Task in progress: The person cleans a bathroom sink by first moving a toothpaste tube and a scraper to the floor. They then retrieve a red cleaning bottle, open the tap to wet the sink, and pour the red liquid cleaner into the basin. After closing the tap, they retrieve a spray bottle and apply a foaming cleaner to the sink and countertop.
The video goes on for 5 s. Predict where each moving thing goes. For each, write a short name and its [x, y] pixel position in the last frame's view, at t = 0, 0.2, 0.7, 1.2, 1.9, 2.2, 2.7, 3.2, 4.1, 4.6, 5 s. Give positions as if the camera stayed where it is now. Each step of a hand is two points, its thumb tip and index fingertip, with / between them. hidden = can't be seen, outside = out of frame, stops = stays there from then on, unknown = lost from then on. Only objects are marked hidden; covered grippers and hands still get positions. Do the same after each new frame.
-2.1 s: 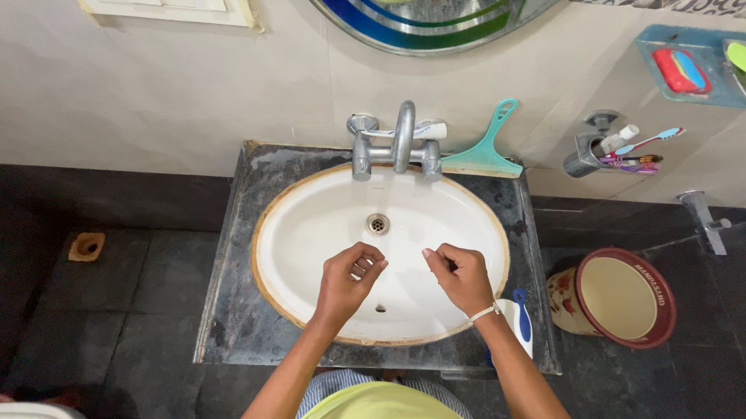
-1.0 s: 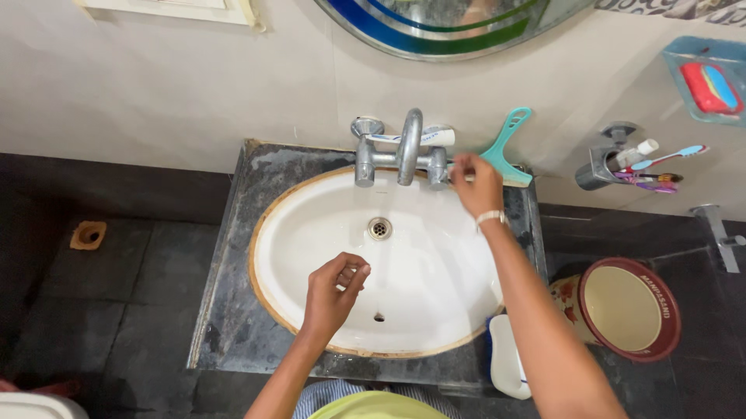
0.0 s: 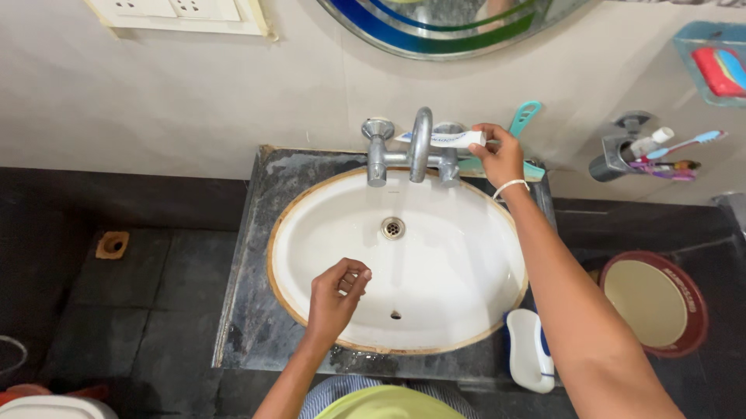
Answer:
white Sensodyne toothpaste tube: [444, 139] [471, 152] [469, 245] [434, 282] [481, 331] [583, 336] [642, 311] outside outside outside outside
teal squeegee: [518, 130] [518, 130] [518, 130] [518, 130] [518, 130] [518, 130] [518, 130] [518, 130] [518, 130] [518, 130] [473, 157]
left hand: [369, 273]/[366, 273] [370, 274]/[368, 275] [394, 262]/[393, 255] [388, 264]/[390, 262] [462, 300]/[457, 286] [540, 307]/[536, 293] [579, 282]/[569, 271] [550, 284]/[544, 270] [545, 283]/[540, 273] [552, 286]/[547, 275] [496, 300]/[493, 291]
right hand: [470, 149]/[475, 131] [495, 172]/[502, 154] [510, 284]/[525, 269] [484, 325]/[501, 312] [498, 312]/[496, 298] [545, 320]/[546, 310] [582, 312]/[579, 306] [734, 219]/[729, 215] outside outside [485, 156]/[490, 148]

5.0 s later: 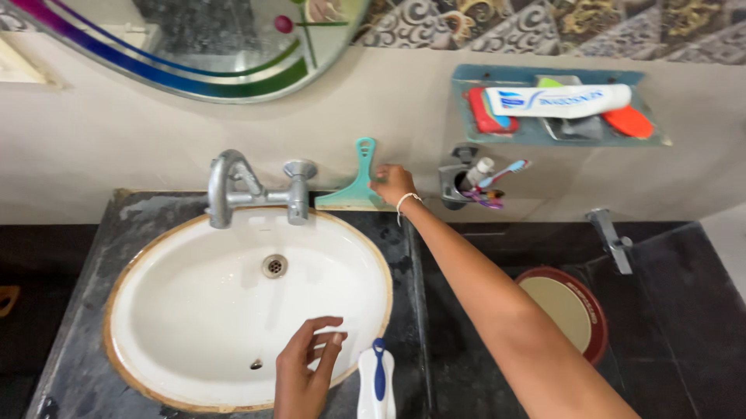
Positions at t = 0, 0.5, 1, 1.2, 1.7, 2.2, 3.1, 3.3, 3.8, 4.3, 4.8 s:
teal squeegee: [360, 187] [366, 191] [418, 225] [437, 241] [535, 334] outside outside outside outside outside hidden
left hand: [335, 335]/[338, 325] [312, 333]/[316, 325] [373, 340]/[374, 334] [389, 353]/[390, 346] [405, 398]/[412, 392] outside outside outside outside outside outside
right hand: [369, 186]/[377, 178] [375, 183]/[382, 177] [432, 212]/[438, 214] [456, 228]/[460, 232] [569, 338]/[574, 337] outside outside outside outside outside [509, 387]/[514, 379]

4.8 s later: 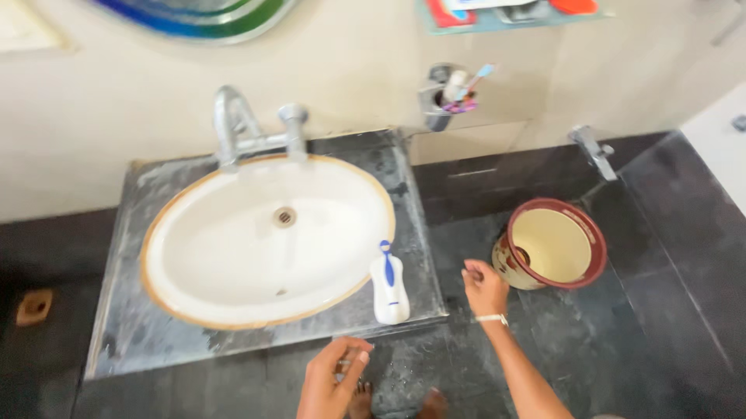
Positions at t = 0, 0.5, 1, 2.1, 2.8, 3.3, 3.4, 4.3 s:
white and blue scrub brush: [389, 286] [348, 292] [314, 204] outside outside outside outside outside
left hand: [365, 355]/[367, 347] [310, 342]/[312, 336] [281, 365]/[281, 362] outside outside outside outside outside
right hand: [464, 269]/[467, 261] [342, 281]/[350, 250] [317, 194]/[318, 169] outside outside outside outside outside

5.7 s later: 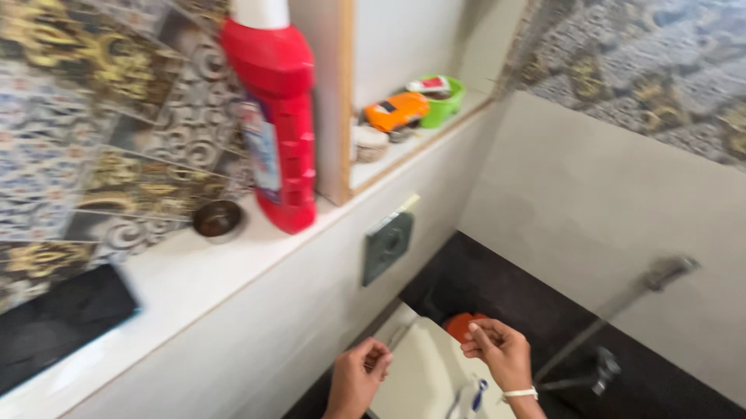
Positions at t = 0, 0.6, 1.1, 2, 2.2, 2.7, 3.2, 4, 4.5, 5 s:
red Harpic cleaner bottle: [274, 116] [288, 146] [342, 164] outside outside outside outside outside outside outside
left hand: [389, 356]/[385, 357] [365, 357]/[365, 359] [388, 353]/[385, 360] outside outside outside outside outside unknown
right hand: [473, 326]/[469, 323] [247, 213]/[286, 159] [283, 203]/[317, 164] outside outside outside outside outside outside unknown

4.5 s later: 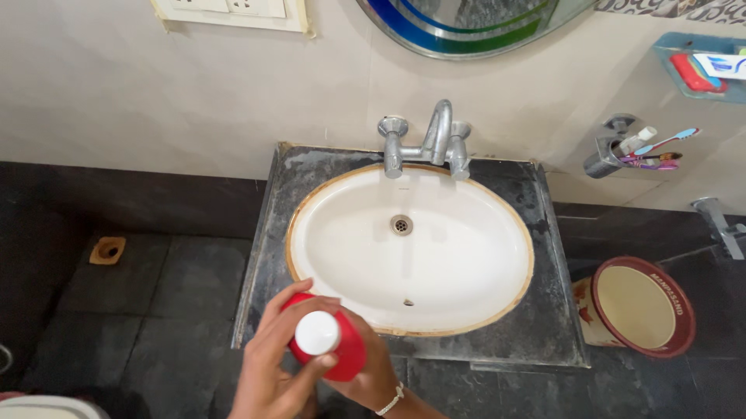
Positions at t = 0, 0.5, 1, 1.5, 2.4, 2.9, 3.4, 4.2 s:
red Harpic cleaner bottle: [326, 339] [372, 327] [365, 327] [354, 328] [317, 395] [310, 409] [326, 388] [287, 276]
left hand: [338, 355]/[330, 310] [384, 322]/[368, 289] [365, 333]/[341, 278] [359, 323]/[327, 291] [307, 397]/[301, 368] [290, 413]/[288, 393] [353, 405]/[318, 352] [303, 277]/[269, 249]
right hand: [313, 366]/[330, 312] [362, 355]/[384, 307] [355, 360]/[375, 307] [350, 361]/[366, 309] [461, 159]/[472, 150] [462, 159]/[467, 149] [462, 156]/[468, 144] [463, 153]/[461, 153]

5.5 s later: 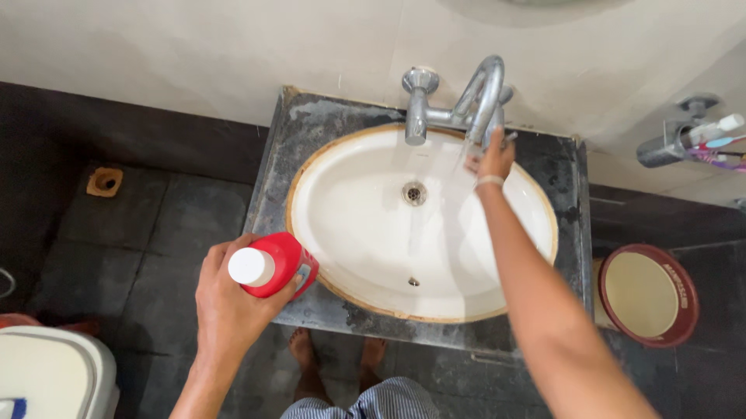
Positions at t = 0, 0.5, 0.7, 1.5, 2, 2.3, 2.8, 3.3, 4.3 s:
red Harpic cleaner bottle: [276, 265] [272, 272] [255, 275] [194, 319] [189, 340] [183, 354] [181, 379] [178, 377] [190, 399]
left hand: [295, 281]/[255, 239] [297, 283]/[251, 242] [277, 290]/[234, 247] [224, 330]/[173, 289] [218, 349]/[160, 316] [217, 359]/[153, 334] [213, 380]/[144, 360] [207, 385]/[147, 359] [217, 403]/[157, 376]
right hand: [498, 130]/[491, 137] [457, 154]/[458, 154] [432, 143]/[436, 145] [374, 111]/[363, 115] [439, 157]/[448, 161] [294, 234]/[295, 255] [389, 149]/[378, 155] [365, 197]/[374, 197] [429, 156]/[439, 164]

